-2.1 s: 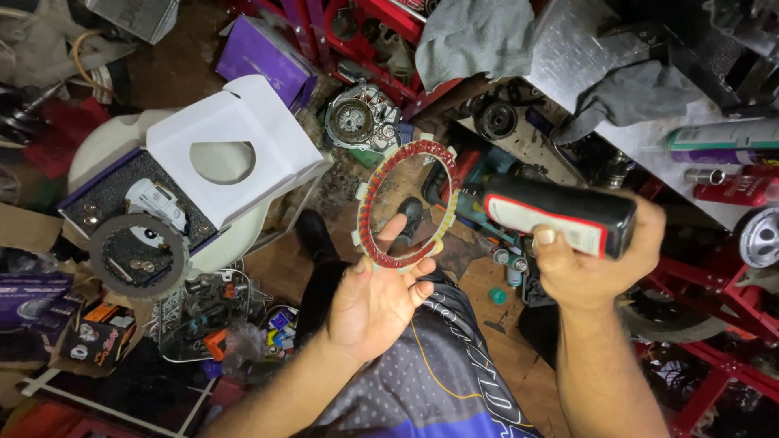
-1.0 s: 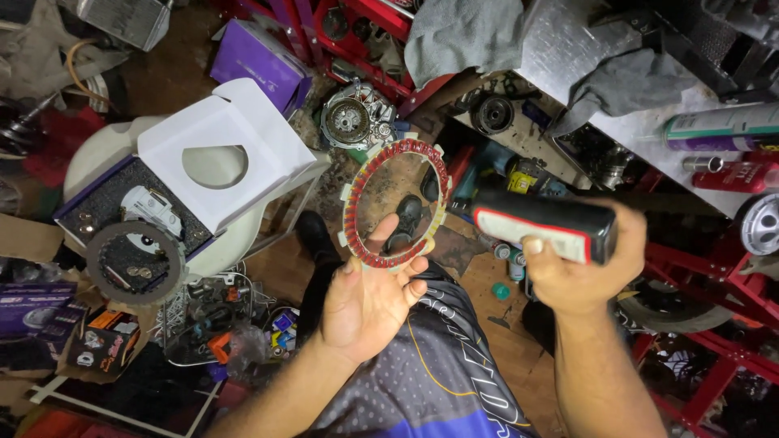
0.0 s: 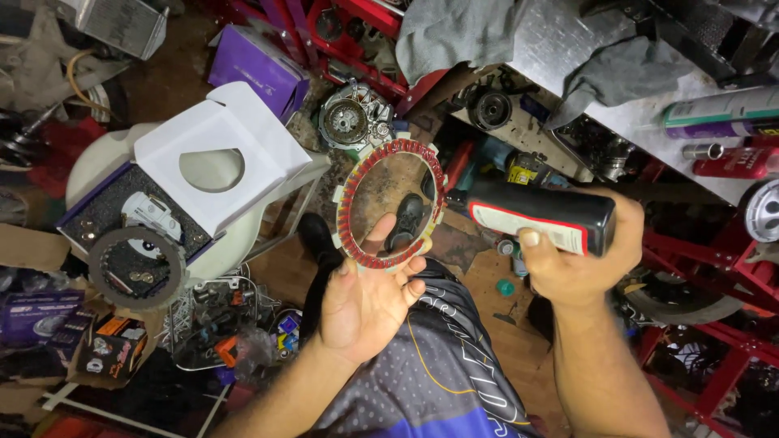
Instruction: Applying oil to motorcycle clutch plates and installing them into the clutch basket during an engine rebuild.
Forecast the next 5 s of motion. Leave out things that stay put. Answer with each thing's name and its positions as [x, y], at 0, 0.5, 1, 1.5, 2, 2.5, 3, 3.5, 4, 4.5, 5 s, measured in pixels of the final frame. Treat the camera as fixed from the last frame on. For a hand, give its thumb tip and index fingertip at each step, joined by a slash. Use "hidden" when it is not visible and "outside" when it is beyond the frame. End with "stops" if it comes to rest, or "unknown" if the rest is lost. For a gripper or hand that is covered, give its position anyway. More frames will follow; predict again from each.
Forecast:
tabbed clutch friction plate: [389, 203] [388, 204] [388, 204] [388, 201] [389, 193] [456, 173] [648, 124] [778, 56] outside outside outside
black oil bottle with red-edged label: [538, 218] [534, 237] [529, 252] [514, 262] [521, 259] [591, 203] [672, 172] [678, 118] outside stops
left hand: [349, 266]/[390, 218] [346, 268]/[388, 219] [347, 269]/[389, 217] [347, 265]/[390, 215] [342, 255]/[388, 207] [410, 232]/[437, 194] [596, 192]/[618, 72] [678, 128]/outside [716, 79]/outside outside outside
right hand: [534, 227]/[586, 198] [528, 248]/[579, 216] [525, 264]/[573, 232] [508, 277]/[555, 238] [505, 270]/[559, 241] [588, 204]/[554, 215] [640, 189]/[648, 185] [646, 131]/[672, 127] [726, 160]/[769, 155] outside outside

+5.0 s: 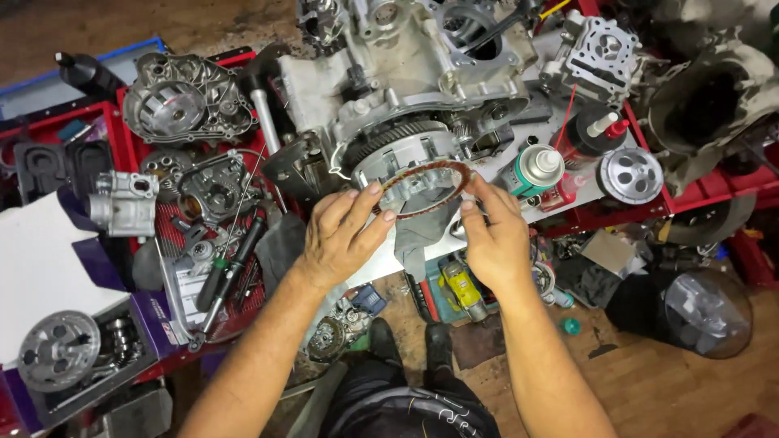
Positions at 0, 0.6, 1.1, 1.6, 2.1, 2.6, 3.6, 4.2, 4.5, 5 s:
tabbed clutch friction plate: [422, 190] [426, 184] [425, 186] [423, 183] [415, 181] [406, 182] [411, 165] [405, 158] [406, 155] hidden
left hand: [385, 217]/[396, 209] [384, 211]/[394, 206] [384, 217]/[391, 205] [395, 228]/[395, 202] [420, 234]/[397, 186] [417, 240]/[383, 190] [424, 222]/[385, 174] [411, 219]/[362, 168] [415, 228]/[360, 181] [414, 237]/[351, 183]
right hand: [471, 204]/[474, 179] [461, 202]/[474, 168] [459, 202]/[479, 165] [457, 207]/[479, 164] [448, 206]/[469, 166] [445, 204]/[464, 160] [447, 190]/[465, 143] [457, 191]/[462, 144] [455, 193]/[459, 144] [461, 202]/[467, 153]

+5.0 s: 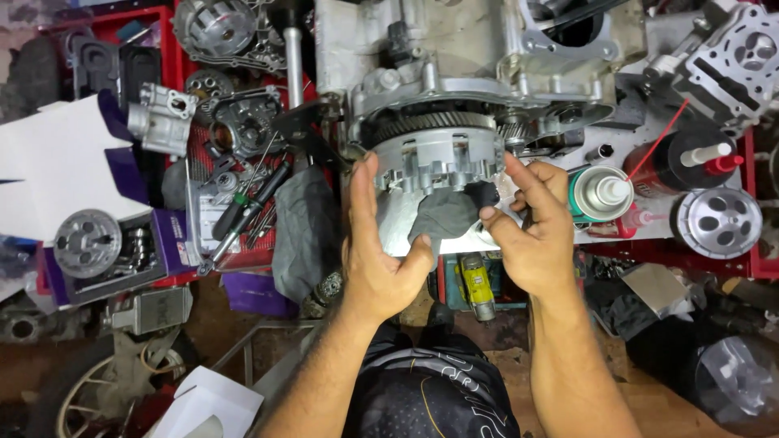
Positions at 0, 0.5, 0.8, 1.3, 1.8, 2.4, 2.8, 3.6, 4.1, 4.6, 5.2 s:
gray steel clutch plate: hidden hidden outside outside outside outside [302, 368] [435, 162] [437, 151] [437, 142] hidden
left hand: [417, 240]/[356, 167] [321, 305]/[232, 251] [261, 434]/[238, 393] outside outside outside [338, 371]/[343, 374] [389, 185]/[381, 179] [389, 169]/[389, 169] [401, 185]/[394, 161] [410, 207]/[398, 166]
right hand: [486, 211]/[510, 156] [488, 243]/[510, 202] [443, 322]/[446, 293] [324, 377]/[314, 349] outside outside [392, 316]/[387, 310] [501, 168]/[516, 167] [503, 153]/[509, 162] [497, 161]/[494, 145] [491, 181]/[496, 155]

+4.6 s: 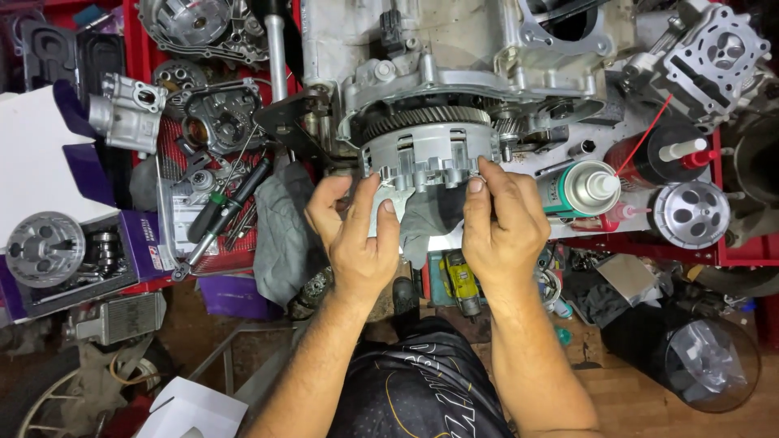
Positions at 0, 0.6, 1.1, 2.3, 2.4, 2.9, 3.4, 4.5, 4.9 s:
black oil bottle with red-edged label: [450, 207] [450, 207] [450, 207] [450, 207] [450, 207] [450, 207] [450, 207] [443, 365] [365, 389]
tabbed clutch friction plate: hidden hidden outside outside outside outside [364, 374] [276, 393] [239, 421]
left hand: [383, 201]/[376, 177] [394, 223]/[381, 184] outside outside outside outside/[211, 436] [348, 427]/[323, 346] [309, 424]/[259, 374] outside/[239, 399]
right hand: [482, 178]/[479, 162] [476, 197]/[481, 171] [390, 322]/[387, 301] outside outside [305, 409]/[299, 385] [406, 325]/[400, 320] [483, 385]/[496, 336] [426, 416]/[422, 310]

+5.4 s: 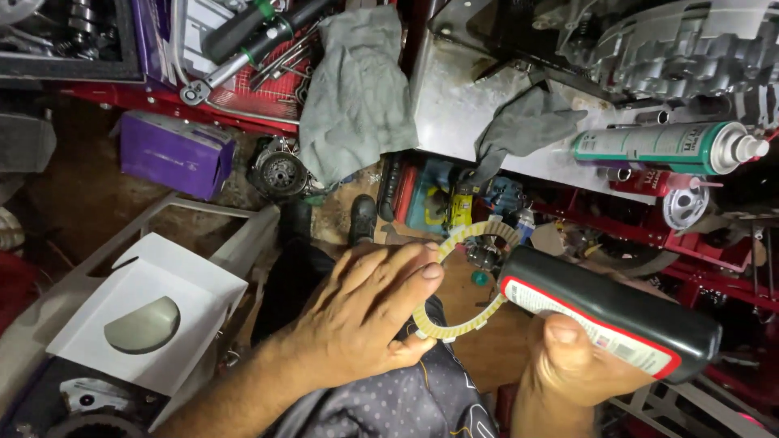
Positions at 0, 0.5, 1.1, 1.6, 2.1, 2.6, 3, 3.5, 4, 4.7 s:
black oil bottle with red-edged label: [606, 314] [621, 312] [643, 304] [659, 298] [659, 299] [657, 307] [651, 315] [633, 329] [615, 344] [593, 361]
tabbed clutch friction plate: [464, 280] [463, 282] [469, 277] [472, 270] [471, 263] [471, 256] [470, 244] [471, 237] [474, 234] [482, 230]
left hand: [426, 320]/[432, 273] [426, 320]/[432, 275] [437, 320]/[438, 271] [436, 311]/[439, 264] [434, 310]/[435, 256] [434, 300]/[433, 247] [436, 292]/[429, 236] [442, 290]/[430, 228] [445, 289]/[434, 223] [449, 281]/[452, 216]
right hand: [565, 313]/[640, 298] [577, 303]/[665, 299] [603, 289]/[703, 287] [619, 282]/[731, 276] [624, 284]/[734, 280] [623, 292]/[710, 284] [621, 300]/[706, 295] [603, 314]/[691, 311] [585, 328]/[633, 325] [554, 343]/[612, 346]

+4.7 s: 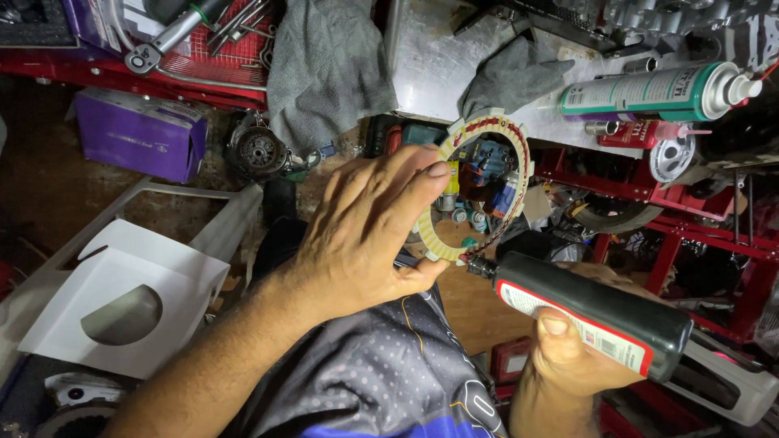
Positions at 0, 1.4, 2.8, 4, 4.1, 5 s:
black oil bottle with red-edged label: [589, 316] [607, 300] [678, 211] [569, 142] [556, 149] [559, 129]
tabbed clutch friction plate: [471, 189] [487, 222] [515, 257] [516, 152] [513, 148] [454, 100]
left hand: [439, 245]/[437, 174] [457, 265]/[469, 210] [469, 315]/[453, 215] [479, 231]/[435, 112] [477, 228]/[437, 113] [420, 194]/[395, 93]
right hand: [549, 301]/[608, 300] [560, 287]/[629, 290] [683, 223]/[738, 213] [593, 160]/[573, 155] [575, 167]/[557, 162] [546, 158]/[575, 138]

